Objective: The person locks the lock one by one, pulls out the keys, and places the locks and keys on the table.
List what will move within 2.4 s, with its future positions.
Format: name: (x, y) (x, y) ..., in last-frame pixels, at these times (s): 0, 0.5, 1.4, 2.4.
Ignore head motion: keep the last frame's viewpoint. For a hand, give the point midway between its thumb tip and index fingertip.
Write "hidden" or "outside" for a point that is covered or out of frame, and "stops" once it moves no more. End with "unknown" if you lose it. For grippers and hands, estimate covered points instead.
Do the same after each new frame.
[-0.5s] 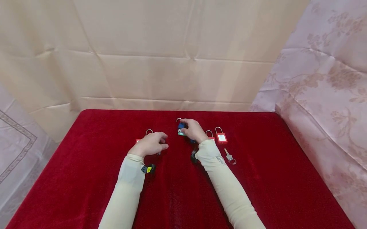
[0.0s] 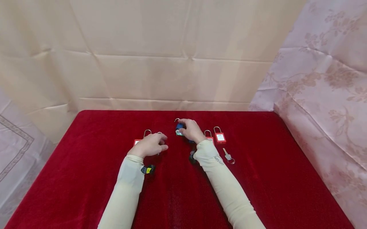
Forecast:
blue padlock: (179, 126) (180, 126) (169, 119) (164, 123)
key with green tag: (179, 133) (179, 133) (169, 131) (164, 137)
left hand: (168, 143) (168, 142) (164, 124) (164, 126)
right hand: (179, 125) (180, 125) (170, 120) (169, 116)

